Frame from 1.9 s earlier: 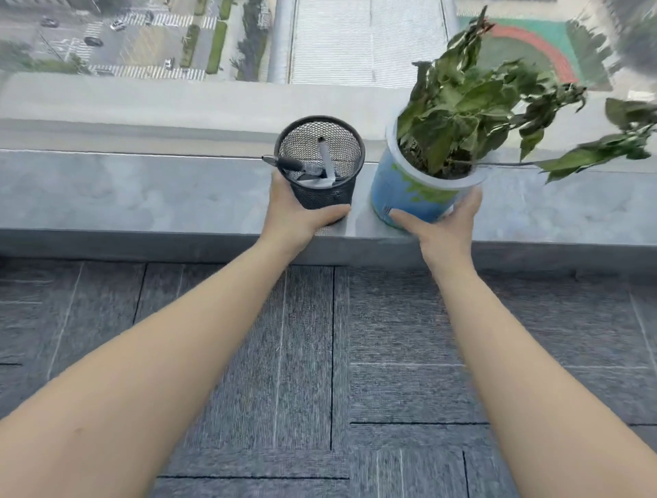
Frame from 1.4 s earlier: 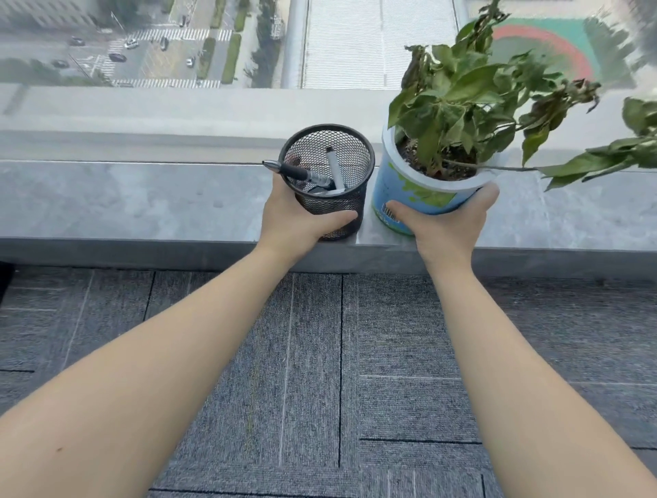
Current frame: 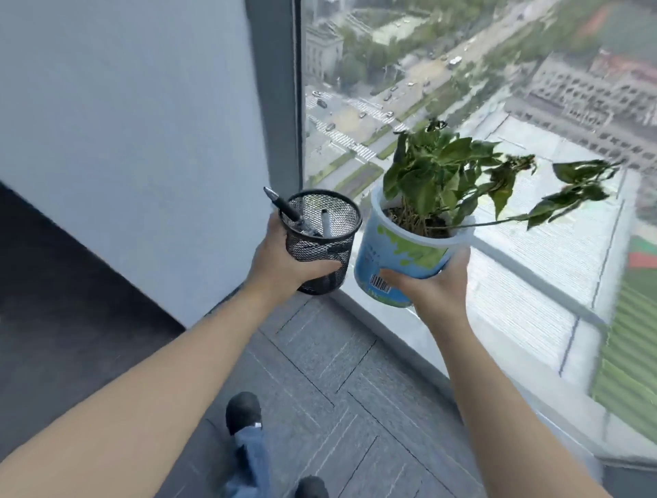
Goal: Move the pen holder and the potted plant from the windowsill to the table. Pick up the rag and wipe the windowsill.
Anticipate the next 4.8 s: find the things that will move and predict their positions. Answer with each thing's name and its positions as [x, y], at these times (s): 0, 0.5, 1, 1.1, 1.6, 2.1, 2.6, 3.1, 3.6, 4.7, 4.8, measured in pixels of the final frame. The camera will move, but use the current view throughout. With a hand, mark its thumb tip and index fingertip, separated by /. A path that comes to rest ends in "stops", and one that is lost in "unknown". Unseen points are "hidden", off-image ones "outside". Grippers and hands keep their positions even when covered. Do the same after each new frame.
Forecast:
black mesh pen holder: [320, 240] outside hidden hidden hidden hidden hidden hidden hidden hidden hidden
plant in blue pot: [413, 239] outside hidden hidden hidden hidden hidden hidden hidden hidden hidden
left hand: [341, 264]/[309, 210] outside unknown
right hand: [381, 275]/[424, 237] outside unknown

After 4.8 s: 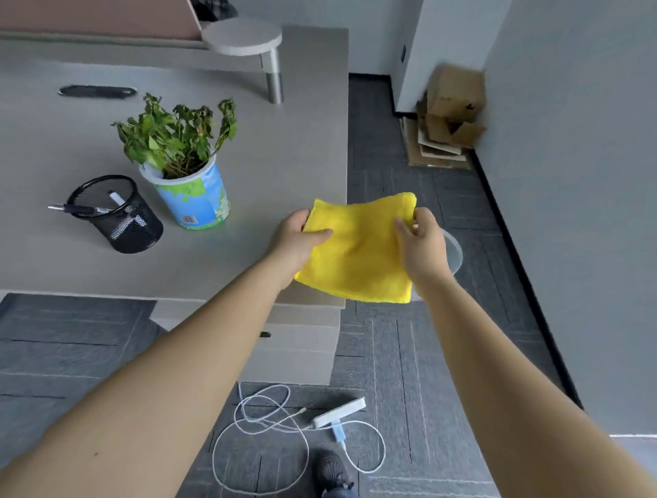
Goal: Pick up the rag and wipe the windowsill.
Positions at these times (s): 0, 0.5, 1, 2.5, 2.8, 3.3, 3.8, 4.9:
yellow rag: [358, 249] outside hidden outside outside outside outside outside
left hand: [332, 231]/[331, 218] outside unknown
right hand: [399, 217]/[410, 232] outside unknown

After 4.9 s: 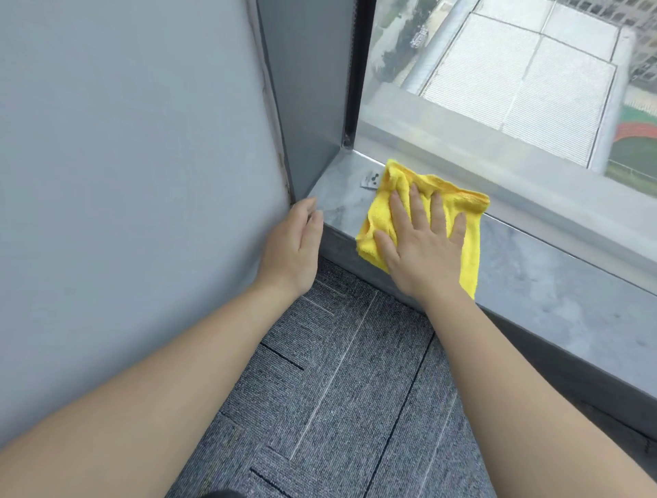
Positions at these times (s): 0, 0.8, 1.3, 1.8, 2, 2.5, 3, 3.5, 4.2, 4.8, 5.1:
yellow rag: [424, 228] [369, 219] [424, 221] [419, 243] [470, 256] [422, 227] [525, 279] [474, 274] [518, 273] [603, 317] [564, 297]
left hand: [319, 212]/[318, 194] [296, 215]/[292, 196] [310, 207]/[318, 191] [325, 200]/[330, 183] [344, 202]/[354, 195] [339, 189]/[349, 182] [403, 207]/[405, 201] [399, 208]/[400, 206] [435, 235]/[425, 218] [483, 270]/[479, 244] [484, 276]/[481, 248]
right hand: [378, 227]/[393, 190] [331, 233]/[312, 202] [370, 203]/[400, 180] [377, 244]/[378, 206] [421, 247]/[441, 214] [379, 219]/[395, 183] [473, 248]/[515, 234] [436, 268]/[440, 229] [473, 248]/[510, 224] [548, 271]/[603, 272] [514, 278]/[548, 249]

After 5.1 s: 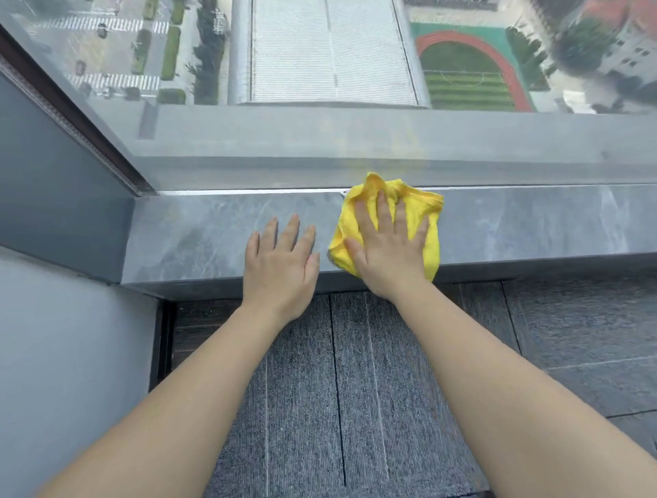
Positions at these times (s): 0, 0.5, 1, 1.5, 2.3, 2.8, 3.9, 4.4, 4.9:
yellow rag: [388, 226] [456, 223] [448, 235] [524, 222] [525, 225] [486, 232] [600, 226] [586, 214] [626, 226]
left hand: [318, 248]/[312, 222] [371, 250]/[356, 225] [381, 232]/[362, 220] [412, 242]/[395, 218] [415, 226]/[394, 209] [422, 227]/[403, 204] [523, 240]/[487, 213] [525, 242]/[487, 214] [568, 232]/[530, 205]
right hand: [348, 232]/[361, 194] [412, 209]/[442, 188] [416, 247]/[401, 213] [480, 211]/[511, 190] [483, 233]/[491, 198] [447, 252]/[451, 204] [569, 234]/[558, 201] [552, 197]/[580, 183] [596, 237]/[583, 204]

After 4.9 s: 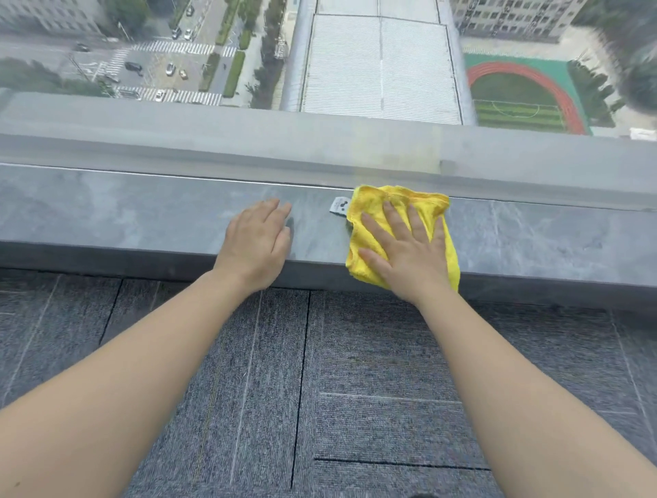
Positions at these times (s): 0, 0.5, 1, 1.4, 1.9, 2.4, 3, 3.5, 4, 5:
yellow rag: [402, 237] [419, 228] [416, 241] [459, 234] [420, 237] [496, 248] [483, 244] [543, 240] [524, 248] [565, 242]
left hand: [286, 229]/[288, 202] [283, 236]/[283, 210] [313, 230]/[313, 203] [361, 237]/[354, 216] [353, 217]/[348, 202] [387, 240]/[390, 220] [427, 233]/[411, 213] [451, 235]/[422, 219] [486, 245]/[442, 221] [520, 242]/[491, 218]
right hand: [361, 245]/[364, 209] [372, 204]/[417, 194] [377, 248]/[377, 212] [408, 214]/[449, 199] [379, 245]/[377, 211] [452, 237]/[490, 216] [444, 255]/[436, 219] [498, 226]/[517, 203] [490, 262]/[471, 228] [525, 240]/[536, 206]

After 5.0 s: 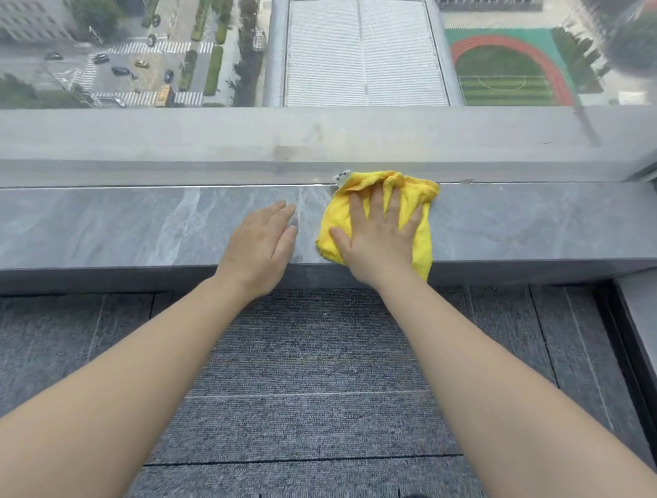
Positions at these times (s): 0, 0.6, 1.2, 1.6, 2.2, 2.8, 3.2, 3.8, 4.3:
yellow rag: [379, 223] [496, 218] [505, 238] [550, 221] [539, 231] [571, 212] [624, 231] [616, 219] [599, 273]
left hand: [294, 228]/[293, 204] [387, 235]/[381, 209] [417, 229]/[403, 208] [440, 229]/[429, 205] [463, 219]/[444, 198] [487, 214]/[468, 195] [550, 218]/[526, 205] [537, 227]/[525, 208] [523, 229]/[506, 227]
right hand: [333, 224]/[353, 187] [447, 203]/[488, 185] [476, 252]/[458, 213] [498, 200]/[555, 190] [497, 238]/[501, 198] [526, 183]/[571, 186] [595, 225]/[599, 201] [586, 205]/[598, 183] [648, 236]/[598, 239]

